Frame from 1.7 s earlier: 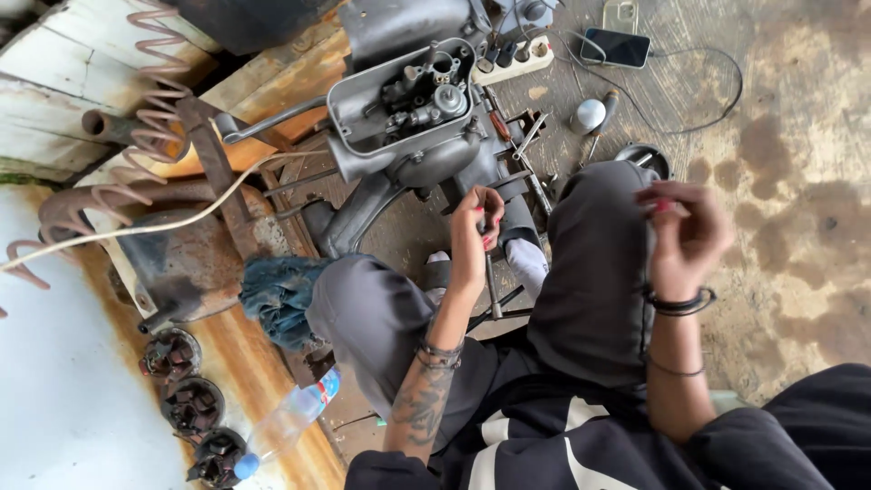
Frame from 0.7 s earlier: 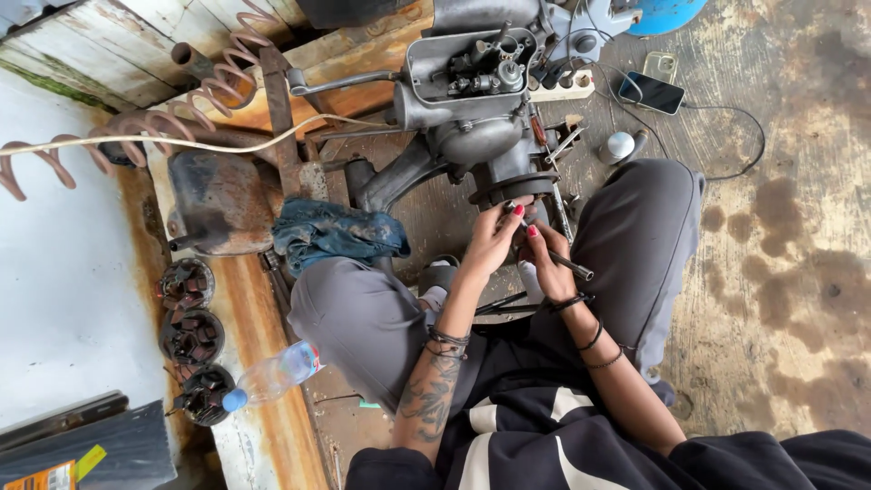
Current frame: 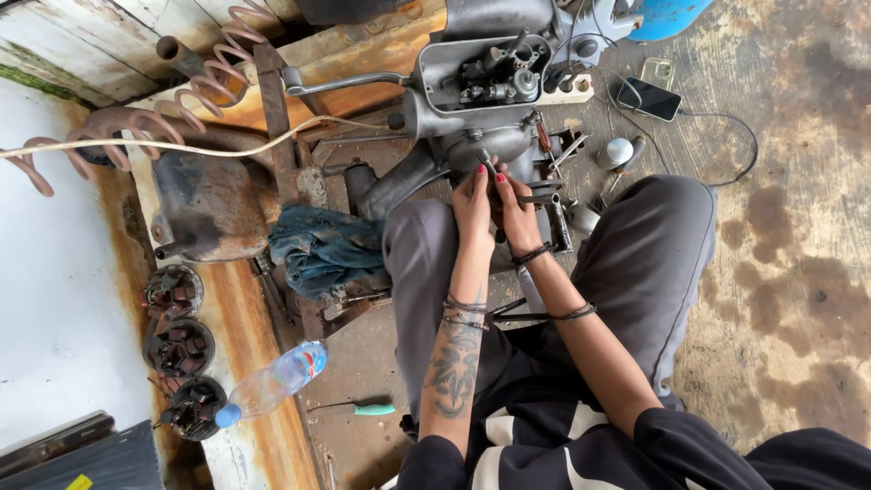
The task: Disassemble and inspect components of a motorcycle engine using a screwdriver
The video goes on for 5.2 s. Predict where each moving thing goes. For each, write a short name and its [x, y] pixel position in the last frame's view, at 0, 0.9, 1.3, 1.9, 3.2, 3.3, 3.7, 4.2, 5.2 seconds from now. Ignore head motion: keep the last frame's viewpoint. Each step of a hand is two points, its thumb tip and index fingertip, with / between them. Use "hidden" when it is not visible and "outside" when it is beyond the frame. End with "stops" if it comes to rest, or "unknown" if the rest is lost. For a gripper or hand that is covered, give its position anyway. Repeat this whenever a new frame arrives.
Y-shaped metal socket wrench: [497, 195] [495, 180] [497, 174] [493, 170] [496, 177] [497, 184] [492, 184] [497, 180] [501, 173]
left hand: [484, 168]/[495, 160] [502, 141]/[508, 143] [500, 136]/[512, 140] [501, 137]/[508, 140] [483, 169]/[495, 190] [480, 179]/[496, 212] [485, 182]/[494, 208] [488, 176]/[501, 202] [509, 148]/[497, 155]
right hand: [506, 177]/[493, 190] [496, 162]/[482, 183] [507, 158]/[495, 176] [481, 160]/[475, 175] [539, 171]/[534, 191] [537, 172]/[533, 194] [531, 174]/[531, 197] [538, 167]/[538, 193] [466, 207]/[470, 182]

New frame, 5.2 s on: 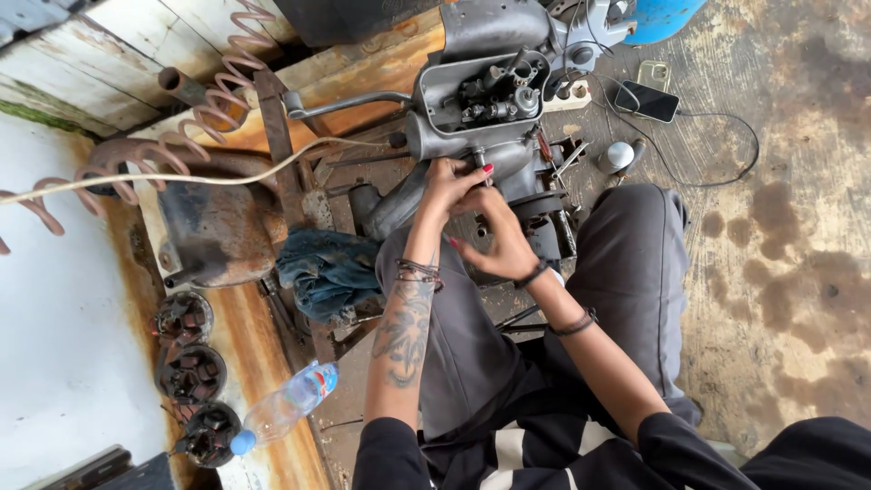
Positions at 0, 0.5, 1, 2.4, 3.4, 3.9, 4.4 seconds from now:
Y-shaped metal socket wrench: [487, 195] [490, 207] [490, 207] [481, 211] stops
right hand: [454, 235]/[456, 210] [509, 207]/[510, 213] [500, 202]/[514, 194] [501, 197]/[466, 204] [483, 257]/[502, 240] [498, 202]/[478, 195] [484, 213]/[490, 200]

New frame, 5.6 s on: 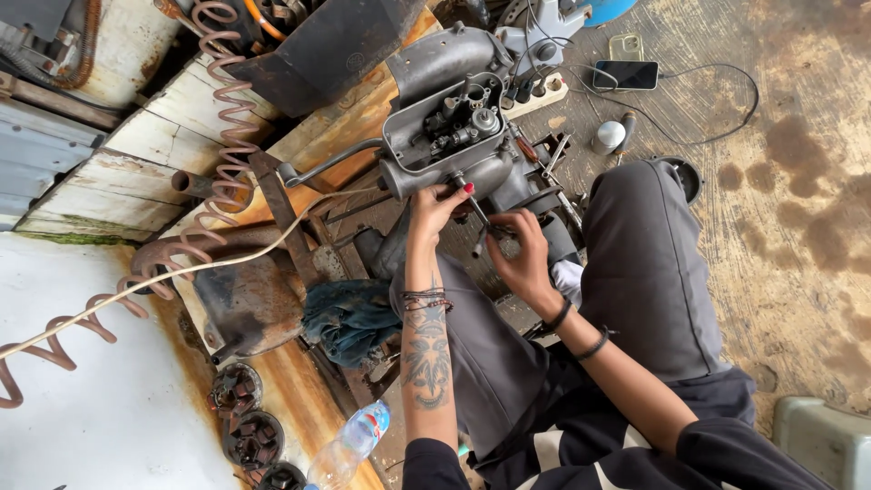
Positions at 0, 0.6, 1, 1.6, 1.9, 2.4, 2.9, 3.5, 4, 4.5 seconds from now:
right hand: [486, 234]/[489, 217] [480, 234]/[480, 222] [476, 243]/[479, 219] [479, 226]/[477, 225] [483, 238]/[485, 219] [478, 223]/[474, 233] [490, 243]/[484, 212] [501, 233]/[466, 244] [487, 220]/[481, 221] [480, 235]/[489, 228]

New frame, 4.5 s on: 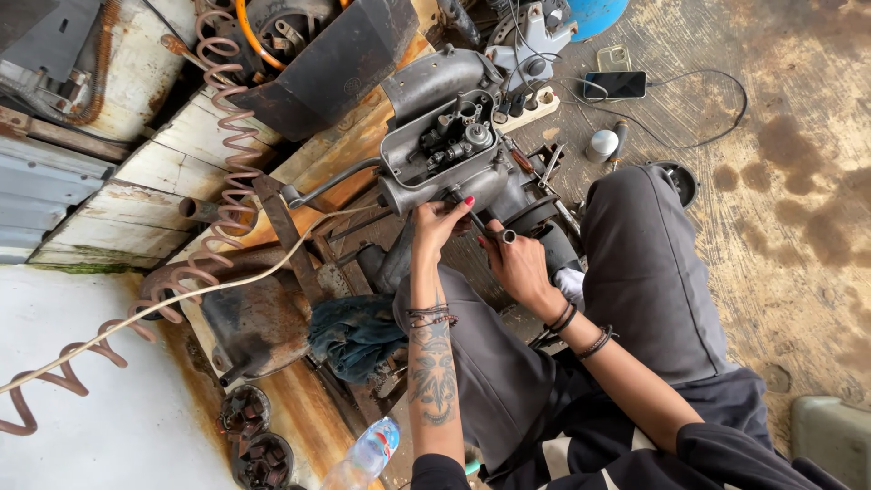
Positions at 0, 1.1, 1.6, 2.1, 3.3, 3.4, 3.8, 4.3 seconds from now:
right hand: [481, 242]/[489, 235] [481, 240]/[483, 235] [510, 224]/[472, 239] [471, 230]/[482, 221] [510, 230]/[484, 212] [504, 225]/[484, 209] [477, 239]/[472, 209] [514, 266]/[500, 272]

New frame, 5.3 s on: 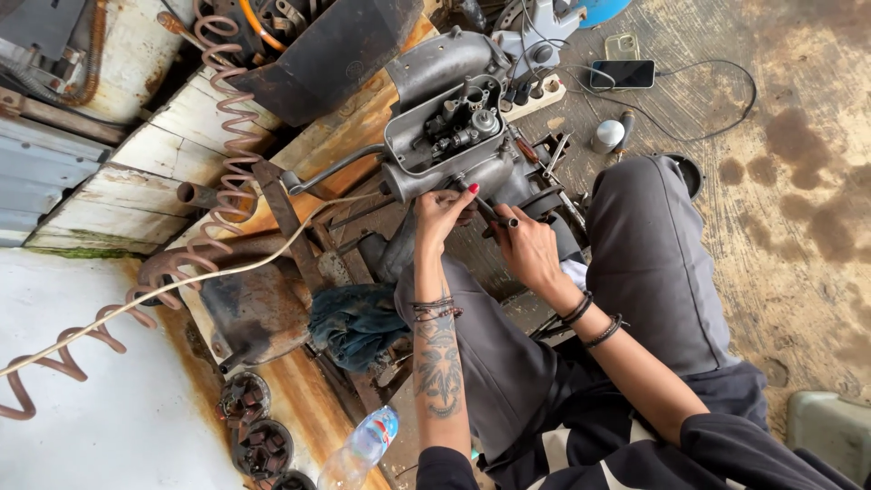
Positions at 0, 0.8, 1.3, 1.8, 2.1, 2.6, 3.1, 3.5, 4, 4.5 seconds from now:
right hand: [494, 225]/[496, 217] [494, 217]/[494, 214] [495, 227]/[493, 212] [518, 225]/[481, 237] [518, 218]/[482, 222] [494, 216]/[476, 234] [482, 239]/[491, 219] [479, 243]/[468, 223] [482, 276]/[467, 271] [483, 236]/[481, 252]

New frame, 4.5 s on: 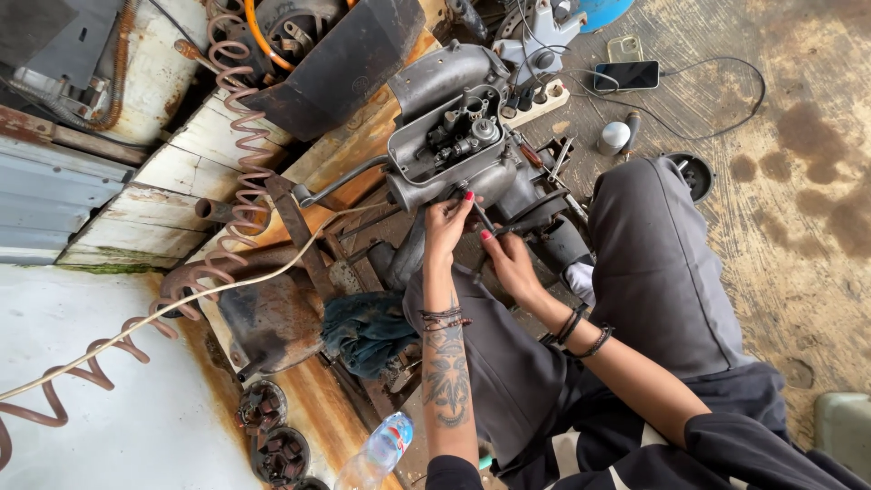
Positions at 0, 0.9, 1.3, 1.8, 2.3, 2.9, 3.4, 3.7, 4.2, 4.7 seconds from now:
right hand: [484, 236]/[482, 252] [494, 237]/[486, 224] [493, 237]/[490, 219] [503, 253]/[490, 254] [510, 242]/[498, 222] [491, 268]/[478, 250] [517, 241]/[499, 240] [526, 239]/[510, 242] [491, 281]/[475, 253] [491, 261]/[481, 236]

